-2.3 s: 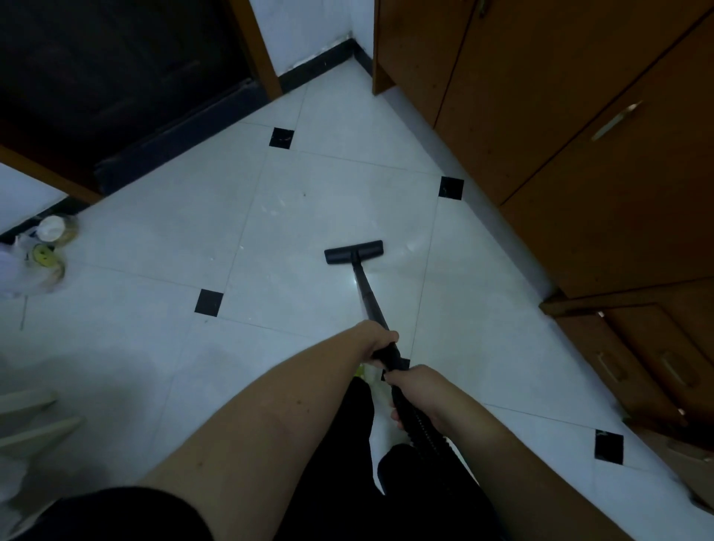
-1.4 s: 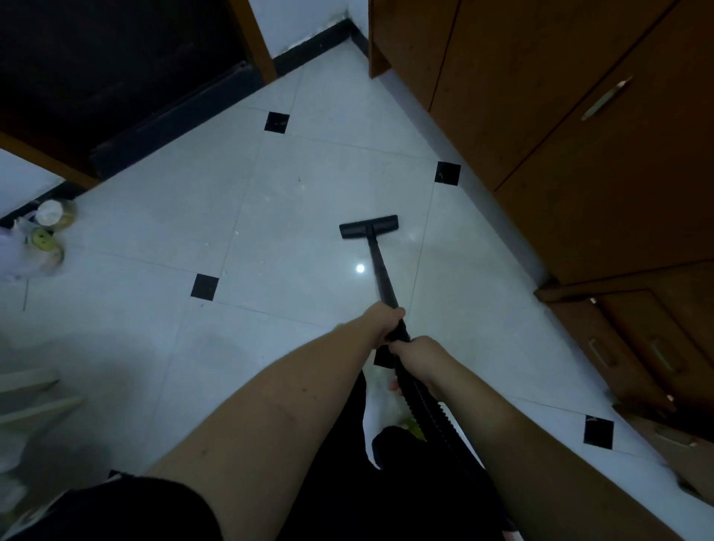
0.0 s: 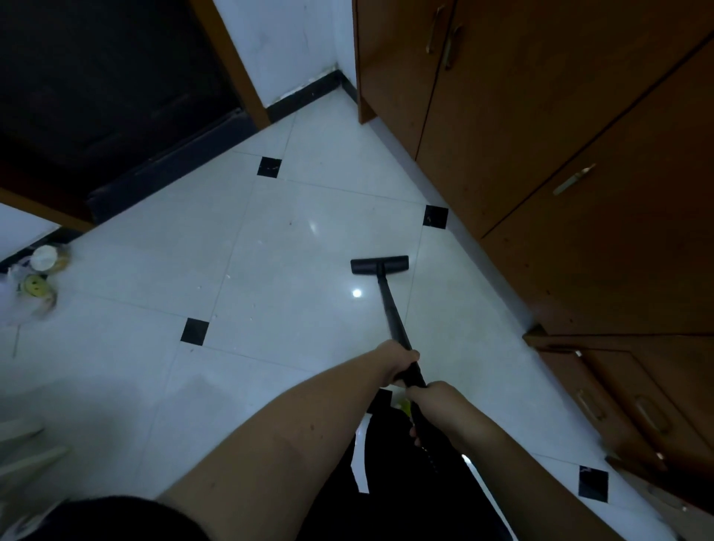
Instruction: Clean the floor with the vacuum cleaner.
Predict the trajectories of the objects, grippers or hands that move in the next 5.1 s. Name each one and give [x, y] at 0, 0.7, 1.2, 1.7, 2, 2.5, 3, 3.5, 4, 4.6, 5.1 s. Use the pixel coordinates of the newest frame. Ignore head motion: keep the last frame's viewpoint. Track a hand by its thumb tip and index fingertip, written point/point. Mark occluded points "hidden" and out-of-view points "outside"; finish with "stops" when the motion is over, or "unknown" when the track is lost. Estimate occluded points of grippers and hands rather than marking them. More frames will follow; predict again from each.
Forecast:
black vacuum cleaner wand with floor nozzle: [396, 326] [377, 290] [313, 241] [298, 208] [303, 189] [313, 161] [328, 175] [303, 183] [263, 176] [239, 160] [238, 186]
left hand: [418, 355]/[407, 359] [400, 317]/[391, 322] [340, 268]/[337, 274] [320, 228]/[317, 237] [323, 213]/[319, 220] [332, 185]/[324, 191] [348, 200]/[343, 205] [332, 207]/[330, 216] [293, 200]/[290, 207] [266, 180]/[265, 189] [267, 206]/[267, 211]
right hand: [409, 392]/[409, 407] [399, 347]/[400, 358] [318, 281]/[325, 297] [296, 241]/[305, 258] [303, 223]/[310, 238] [320, 196]/[325, 200] [338, 211]/[340, 217] [327, 210]/[329, 219] [276, 201]/[278, 210] [251, 189]/[255, 197] [251, 216]/[255, 225]

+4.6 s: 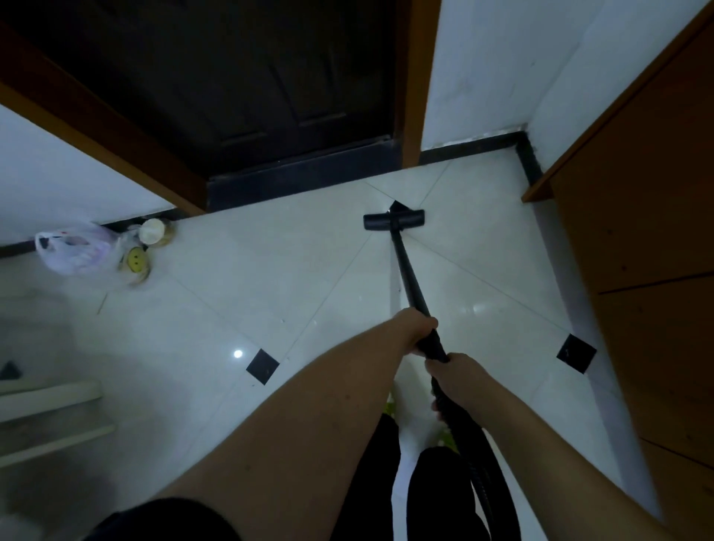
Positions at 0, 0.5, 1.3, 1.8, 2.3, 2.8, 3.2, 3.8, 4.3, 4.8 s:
black vacuum cleaner wand with floor nozzle: [414, 293] [414, 357] [433, 505] [402, 472] [373, 364] [359, 404] [367, 529] outside outside [336, 520]
left hand: [436, 326]/[424, 324] [438, 390]/[433, 390] [458, 539]/[451, 532] [428, 502]/[423, 497] [398, 395]/[394, 395] [384, 434]/[383, 433] outside outside outside outside
right hand: [428, 366]/[431, 383] [433, 448]/[432, 457] outside outside [381, 454]/[382, 475] [369, 504]/[367, 528] outside outside outside outside

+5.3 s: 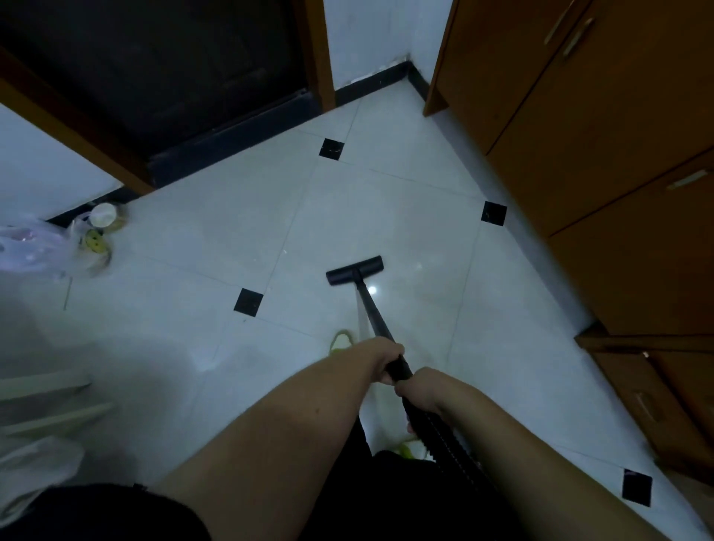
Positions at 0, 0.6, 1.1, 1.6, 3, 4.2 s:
black vacuum cleaner wand with floor nozzle: [378, 323] [449, 449] [401, 371] [381, 340] outside [320, 488]
left hand: [402, 354]/[399, 361] [486, 487]/[492, 504] [423, 401]/[426, 409] [402, 371]/[399, 377] outside [359, 518]/[351, 521]
right hand: [404, 391]/[409, 404] outside [431, 450]/[437, 468] [401, 411]/[408, 422] outside outside

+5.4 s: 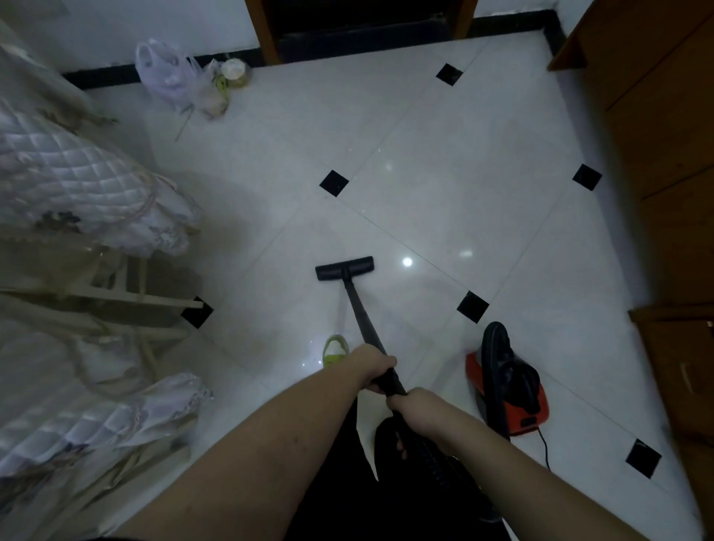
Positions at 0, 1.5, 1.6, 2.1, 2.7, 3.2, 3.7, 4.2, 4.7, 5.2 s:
black vacuum cleaner wand with floor nozzle: [367, 329] [386, 249] [389, 233] [397, 200] [346, 147] [333, 117] [375, 169] [398, 191] [398, 143] [378, 100]
left hand: [394, 363]/[387, 368] [403, 283]/[390, 290] [403, 266]/[392, 276] [409, 226]/[396, 236] [364, 182]/[356, 191] [351, 150]/[345, 160] [389, 210]/[376, 220] [414, 231]/[403, 235] [412, 186]/[399, 195] [391, 136]/[381, 147]
right hand: [394, 404]/[395, 418] [390, 297]/[388, 315] [392, 279]/[391, 297] [405, 248]/[406, 255] [354, 182]/[354, 189] [335, 149]/[333, 159] [372, 206]/[370, 214] [401, 240]/[405, 246] [400, 177]/[397, 188] [377, 124]/[375, 136]

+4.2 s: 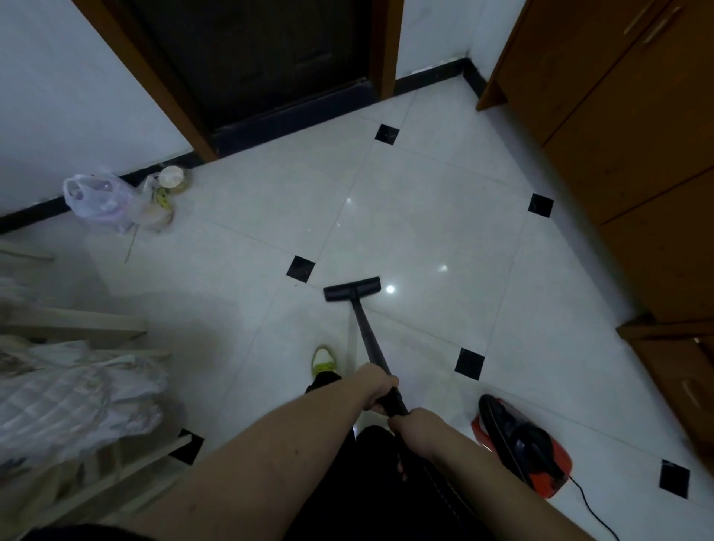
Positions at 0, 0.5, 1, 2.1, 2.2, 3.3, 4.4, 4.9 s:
black vacuum cleaner wand with floor nozzle: [373, 348] [359, 283] [327, 236] [347, 344] [340, 343] [282, 264] [363, 321] [323, 318]
left hand: [399, 382]/[388, 384] [384, 322]/[373, 328] [350, 267]/[342, 273] [381, 361]/[374, 371] [372, 360]/[365, 369] [315, 292]/[310, 301] [393, 351]/[385, 357] [358, 340]/[351, 348]
right hand: [391, 423]/[397, 438] [372, 344]/[371, 356] [334, 281]/[335, 294] [389, 401]/[395, 410] [375, 401]/[381, 409] [298, 308]/[302, 317] [395, 386]/[398, 394] [361, 369]/[365, 377]

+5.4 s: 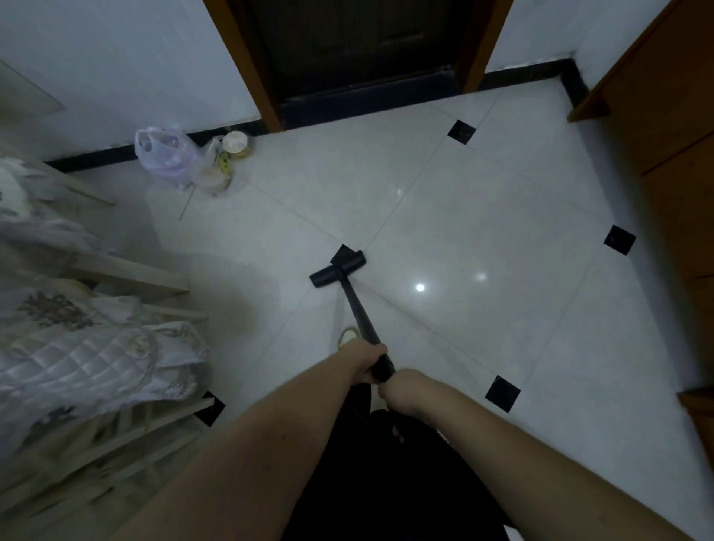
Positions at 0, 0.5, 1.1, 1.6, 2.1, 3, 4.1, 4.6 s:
black vacuum cleaner wand with floor nozzle: [365, 326] [390, 334] [357, 233] [348, 177] [394, 210] [400, 165] [361, 77] [395, 99]
left hand: [388, 352]/[378, 356] [424, 369]/[409, 377] [374, 267]/[366, 273] [364, 209]/[355, 216] [418, 253]/[409, 258] [417, 191]/[411, 201] [376, 104]/[366, 112] [409, 134]/[403, 143]
right hand: [386, 394]/[380, 401] [428, 414]/[434, 431] [361, 287]/[362, 301] [347, 216]/[341, 230] [416, 256]/[412, 270] [410, 197]/[413, 216] [368, 89]/[367, 105] [396, 117]/[394, 126]

